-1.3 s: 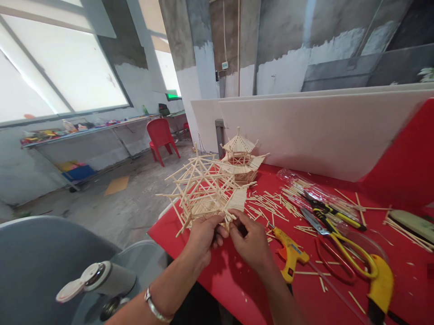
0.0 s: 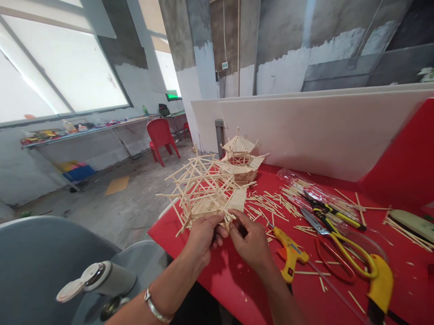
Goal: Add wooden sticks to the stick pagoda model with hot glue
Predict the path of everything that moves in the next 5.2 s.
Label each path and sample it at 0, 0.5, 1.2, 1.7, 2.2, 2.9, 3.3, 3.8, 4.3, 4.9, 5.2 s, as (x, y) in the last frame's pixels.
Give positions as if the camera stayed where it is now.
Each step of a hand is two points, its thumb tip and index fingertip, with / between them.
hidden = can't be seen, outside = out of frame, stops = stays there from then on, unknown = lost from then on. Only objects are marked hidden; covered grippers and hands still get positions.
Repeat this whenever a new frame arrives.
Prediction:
right hand: (233, 226)/(227, 212) (234, 227)/(227, 212) (233, 227)/(227, 212) (233, 227)/(227, 212) (234, 227)/(227, 212) (233, 227)/(227, 212) (234, 227)/(229, 209) (242, 231)/(237, 213) (228, 225)/(230, 210) stops

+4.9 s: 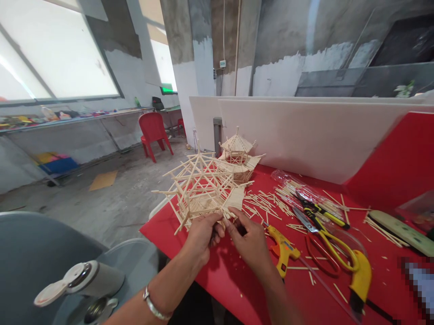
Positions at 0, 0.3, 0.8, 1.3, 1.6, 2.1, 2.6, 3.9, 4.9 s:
short wooden stick: (225, 216) (226, 215) (225, 215) (225, 216) (225, 216) (225, 216) (225, 216) (225, 218) (245, 243)
left hand: (221, 213)/(223, 225) (222, 214)/(223, 224) (223, 214)/(223, 224) (224, 213)/(222, 223) (224, 214)/(222, 223) (223, 214)/(222, 224) (224, 213)/(222, 224) (224, 214)/(222, 223) (250, 242)/(245, 240)
right hand: (228, 222)/(227, 209) (227, 222)/(227, 209) (226, 222)/(227, 209) (229, 221)/(228, 209) (229, 221)/(227, 209) (229, 221)/(227, 209) (229, 221)/(228, 209) (251, 230)/(247, 219) (330, 241)/(331, 229)

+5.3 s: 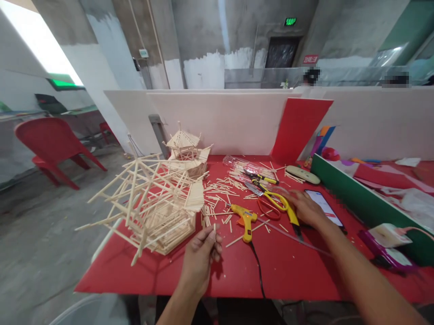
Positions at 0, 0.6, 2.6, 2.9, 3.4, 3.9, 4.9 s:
yellow utility knife: (292, 218) (292, 218) (253, 239) (234, 256) (234, 250) (228, 250) (226, 250)
short wooden stick: (214, 232) (217, 232) (216, 250) (211, 258) (213, 251) (210, 248) (206, 247)
left hand: (220, 231)/(218, 227) (221, 230)/(219, 231) (221, 250)/(221, 245) (216, 258)/(216, 261) (219, 254)/(218, 256) (217, 252)/(215, 252) (211, 251)/(208, 251)
right hand: (295, 207)/(284, 194) (298, 208)/(285, 201) (267, 235)/(257, 225) (247, 253)/(237, 243) (244, 250)/(238, 239) (242, 243)/(235, 238) (239, 249)/(232, 239)

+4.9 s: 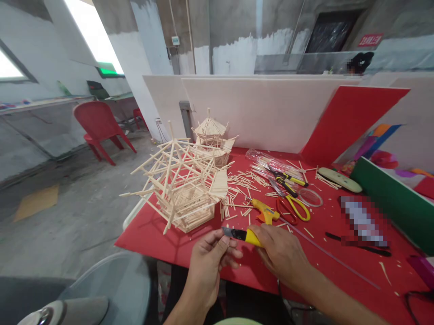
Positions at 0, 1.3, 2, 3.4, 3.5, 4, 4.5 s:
yellow hot glue gun: (266, 211) (266, 211) (266, 211) (263, 197) (259, 196) (251, 195) (252, 188)
yellow utility knife: (251, 237) (320, 210) (332, 219) stops
short wooden stick: (227, 231) (210, 206) (210, 200) (214, 197) stops
left hand: (233, 235)/(229, 235) (211, 207)/(206, 220) (206, 199)/(206, 205) (211, 198)/(209, 205) stops
right hand: (258, 240)/(251, 229) (315, 207)/(318, 206) (266, 225)/(275, 239) (263, 211)/(261, 210) (258, 212)/(256, 209) (256, 210)/(253, 208) (255, 200)/(255, 198)

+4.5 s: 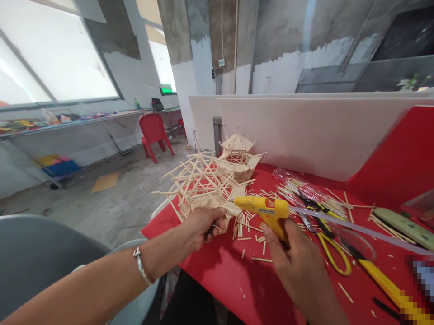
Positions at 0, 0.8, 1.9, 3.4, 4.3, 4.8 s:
yellow hot glue gun: (267, 213) (256, 220) (250, 199) (245, 199) (247, 203) (248, 205)
short wooden stick: (227, 211) (228, 223) (225, 214) stops
left hand: (226, 212)/(223, 221) (227, 218)/(226, 230) (223, 217)/(224, 221) stops
right hand: (268, 227)/(270, 225) (232, 228)/(240, 234) (258, 212)/(266, 206) (258, 209)/(261, 204) (262, 214)/(264, 209) (265, 217)/(266, 214)

